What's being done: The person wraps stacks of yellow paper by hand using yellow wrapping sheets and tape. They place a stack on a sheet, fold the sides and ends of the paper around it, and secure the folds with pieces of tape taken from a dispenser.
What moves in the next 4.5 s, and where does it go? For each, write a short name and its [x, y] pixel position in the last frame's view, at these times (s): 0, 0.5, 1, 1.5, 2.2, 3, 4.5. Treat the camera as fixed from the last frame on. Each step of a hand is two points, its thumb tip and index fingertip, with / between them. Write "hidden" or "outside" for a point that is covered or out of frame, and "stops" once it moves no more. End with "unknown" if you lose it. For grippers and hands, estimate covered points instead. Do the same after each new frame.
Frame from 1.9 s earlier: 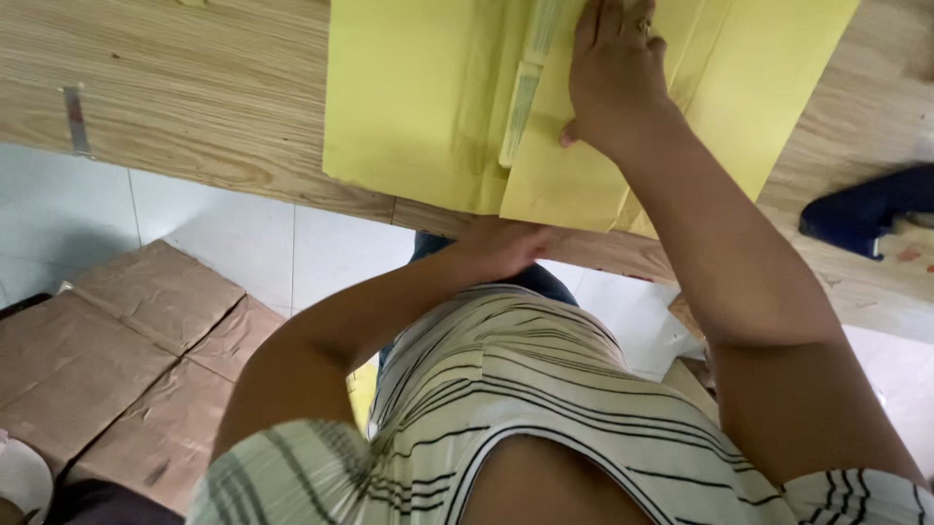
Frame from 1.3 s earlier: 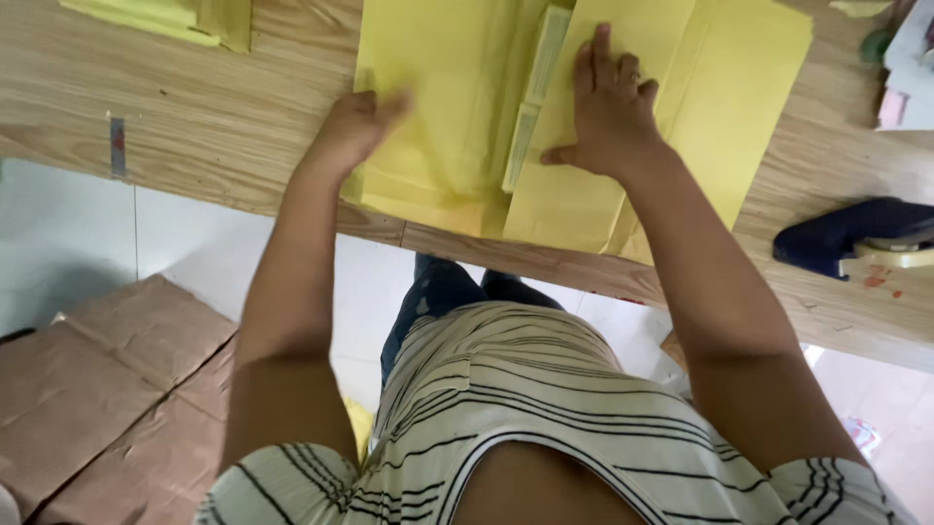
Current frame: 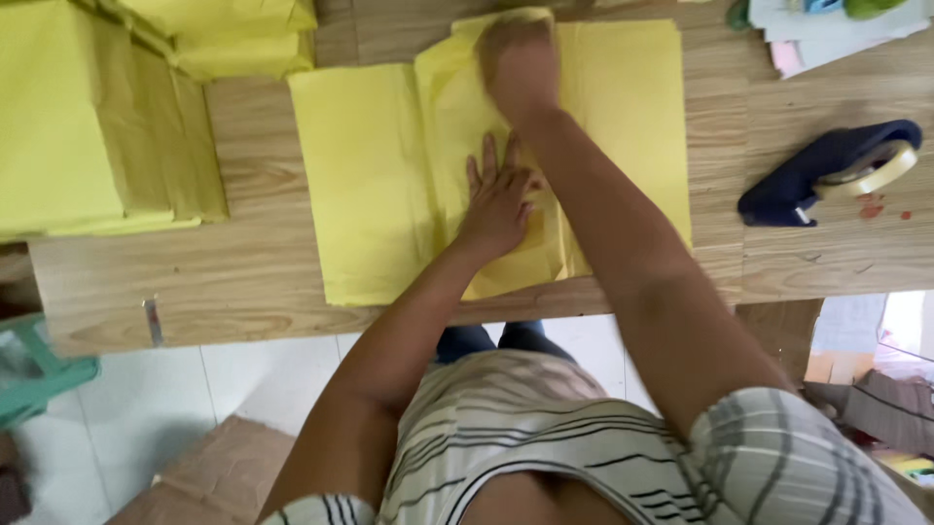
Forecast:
yellow paper-wrapped package: [493, 157] [514, 147] [507, 150] [497, 154] [502, 157] [497, 155] [523, 187]
left hand: [525, 205]/[531, 182] [537, 210]/[552, 166] [534, 209]/[544, 156] [537, 211]/[528, 145] [496, 293]/[498, 235] [489, 73]/[474, 63] [505, 105]/[497, 107]
right hand: [507, 73]/[501, 48] [851, 210]/[843, 221] [700, 190]/[705, 198] [530, 157]/[573, 158] [533, 221]/[573, 201] [507, 58]/[530, 29] [757, 182]/[791, 185]

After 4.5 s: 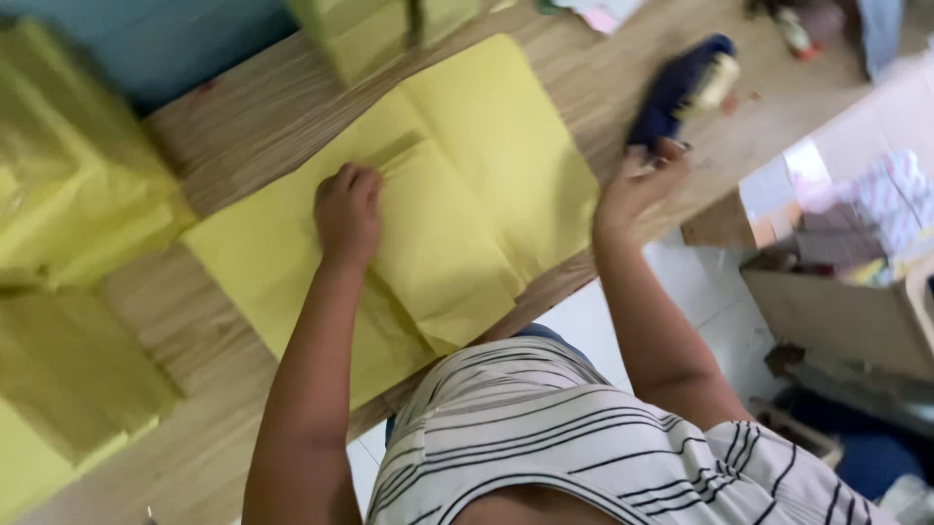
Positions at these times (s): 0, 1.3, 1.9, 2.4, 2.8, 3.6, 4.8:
yellow paper-wrapped package: [438, 241] [445, 270] [447, 238] [445, 291] [436, 297] [444, 296] [471, 256]
yellow wrapping sheet: [474, 160] [474, 160] [407, 259] [414, 272] stops
yellow wrapping sheet: hidden hidden [330, 221] [337, 201] stops
left hand: [385, 182]/[379, 186] [395, 187]/[388, 183] [437, 207]/[409, 199] [421, 245]/[383, 221] [422, 220]/[407, 217] [408, 262]/[377, 248] [385, 227]/[379, 223]
right hand: [623, 145]/[649, 136] [411, 204]/[423, 221] [449, 302]/[468, 281] [458, 245]/[483, 201] [459, 217]/[465, 201] [525, 257]/[544, 236] [443, 183]/[447, 166]

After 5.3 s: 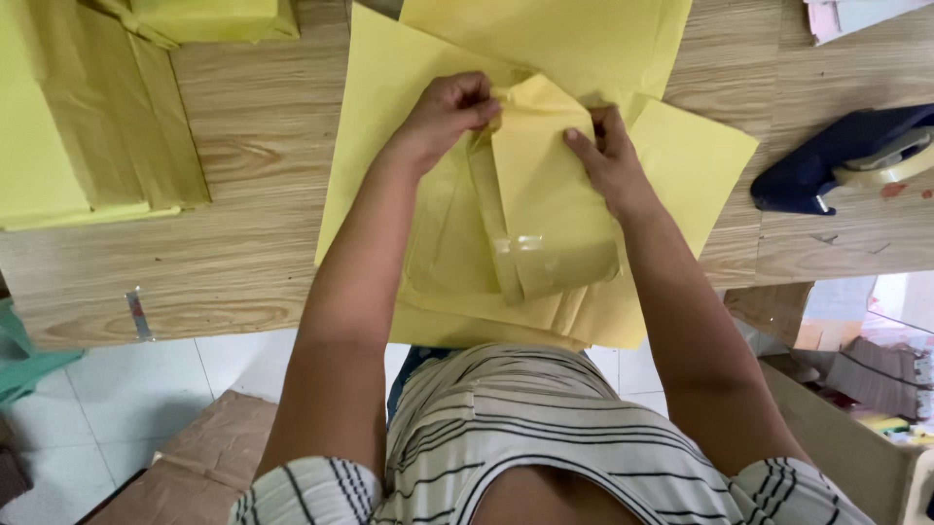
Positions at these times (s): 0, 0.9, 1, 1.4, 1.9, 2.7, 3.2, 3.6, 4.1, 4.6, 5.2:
yellow paper-wrapped package: [547, 197] [546, 195] [546, 195] [541, 185] [543, 184] [544, 196] [542, 188] [539, 204] [545, 222] [543, 226] [556, 220]
left hand: [500, 114]/[487, 116] [486, 116]/[466, 121] [505, 115]/[480, 118] [507, 34]/[511, 80] [555, 69]/[529, 92] [513, 96]/[493, 88] [479, 153]/[464, 145] [501, 123]/[486, 132] [477, 117]/[484, 113] [520, 158]/[512, 150] [516, 163]/[515, 149]
right hand: [569, 129]/[583, 128] [557, 93]/[580, 93] [561, 90]/[572, 88] [609, 44]/[596, 80] [579, 125]/[575, 105] [533, 110]/[536, 86] [561, 132]/[558, 116] [529, 117]/[537, 84] [512, 160]/[522, 147] [515, 165]/[529, 135] [853, 194]/[834, 189]

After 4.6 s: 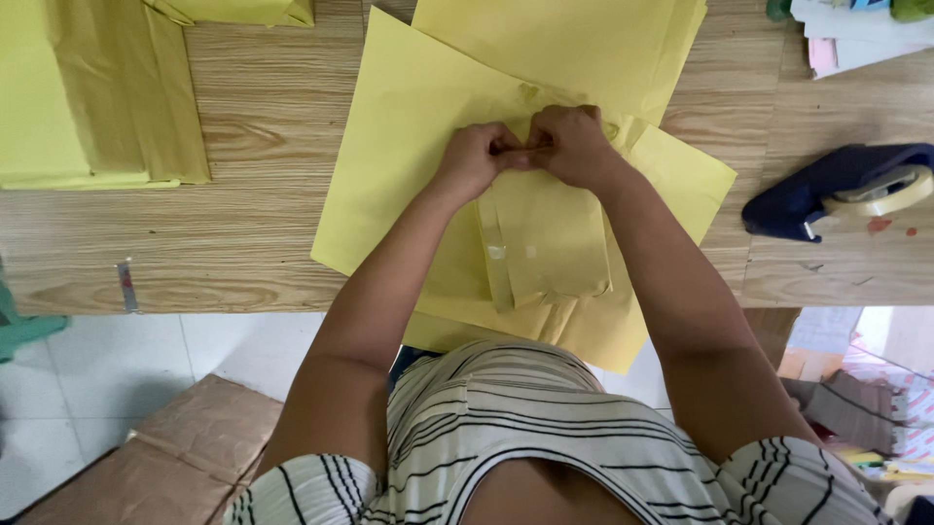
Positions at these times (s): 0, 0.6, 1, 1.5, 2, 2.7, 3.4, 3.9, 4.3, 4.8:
yellow paper-wrapped package: [543, 230] [547, 224] [553, 223] [545, 229] [553, 226] [435, 244] [265, 172] outside outside outside
left hand: [526, 161]/[519, 153] [521, 165]/[521, 152] [519, 160]/[519, 133] [521, 162]/[538, 142] [546, 165]/[528, 146] [419, 237]/[362, 199] [15, 291]/[15, 229] outside outside [408, 242]/[406, 194]
right hand: [520, 168]/[536, 139] [846, 224]/[828, 219] [710, 189]/[713, 208] [541, 150]/[539, 166] [594, 187]/[609, 192] [489, 268]/[496, 245] [247, 197]/[275, 139] outside outside [482, 195]/[506, 143]

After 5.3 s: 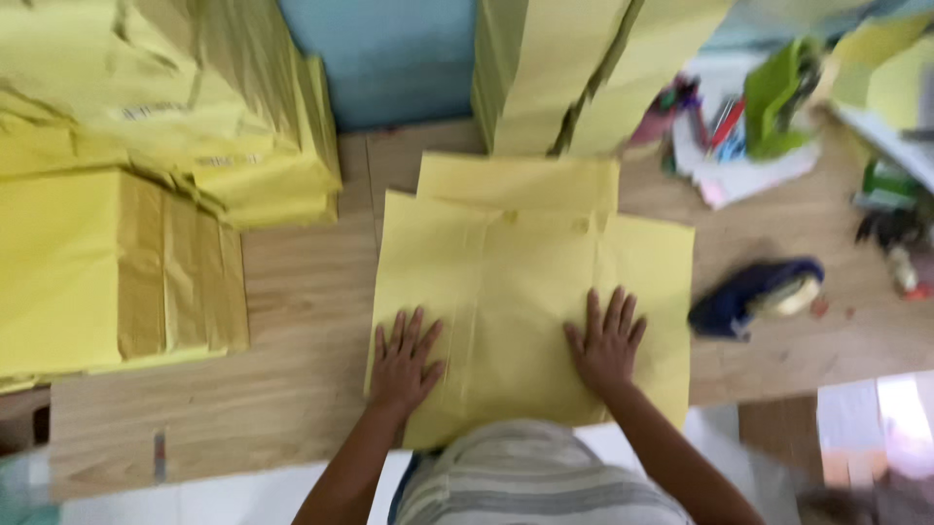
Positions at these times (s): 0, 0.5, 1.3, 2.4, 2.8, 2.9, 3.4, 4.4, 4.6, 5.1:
stack of printed yellow paper: hidden outside outside [539, 251] [543, 277] [558, 281] [562, 283] [562, 272] stops
stack of printed yellow paper: hidden outside outside [537, 222] [542, 259] [557, 262] [563, 269] [562, 356] [566, 349] [562, 335]
left hand: [444, 364]/[440, 321] [484, 138]/[452, 82] outside [430, 227]/[450, 230] [476, 260]/[489, 263] [489, 264]/[500, 264] [514, 251]/[512, 264] [518, 376]/[506, 318] [524, 360]/[507, 317] [506, 287]/[494, 270]
right hand: [571, 326]/[595, 293] [632, 148]/[643, 107] [595, 40]/outside [645, 213]/[595, 198] [613, 246]/[580, 236] [621, 249]/[590, 238] [633, 248]/[614, 244] [590, 385]/[610, 326] [599, 377]/[606, 334] [607, 335]/[618, 298]

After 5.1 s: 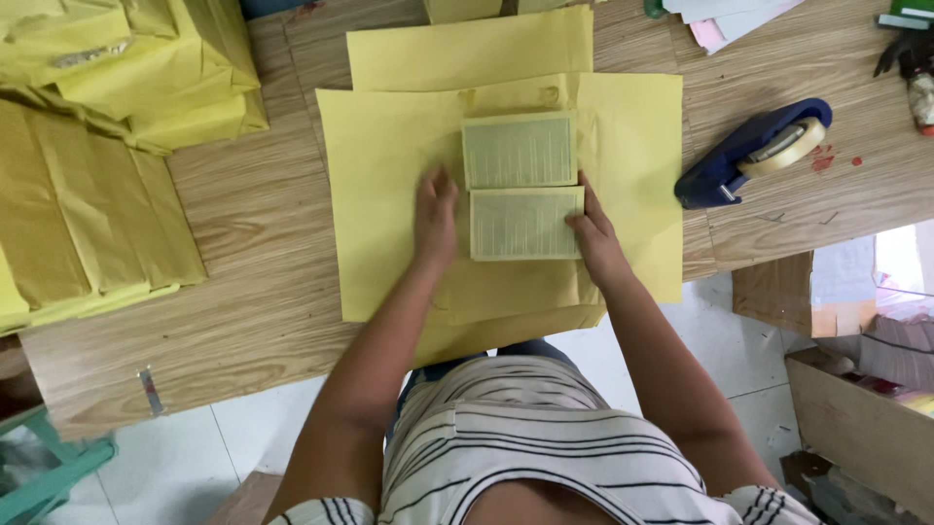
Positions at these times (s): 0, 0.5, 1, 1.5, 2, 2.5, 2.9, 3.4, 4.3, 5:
stack of printed yellow paper: [520, 150] [518, 152] [517, 165] [519, 166] [516, 164] [533, 170] [538, 171] [530, 166] stops
left hand: [456, 176]/[445, 159] [446, 110]/[470, 114] [452, 114]/[484, 130] [481, 206]/[460, 172] [476, 207]/[457, 167] [580, 109]/[563, 104] [579, 146]/[553, 138] [517, 212]/[519, 203] [524, 138]/[531, 139] [545, 167]/[540, 125]
right hand: [575, 217]/[588, 173] [569, 212]/[582, 175] [566, 227]/[574, 191] [565, 228]/[582, 191] [560, 229]/[576, 193] [516, 311]/[512, 298] [525, 307]/[523, 285] [667, 284]/[681, 291] [666, 291]/[671, 295] [675, 283]/[674, 295]

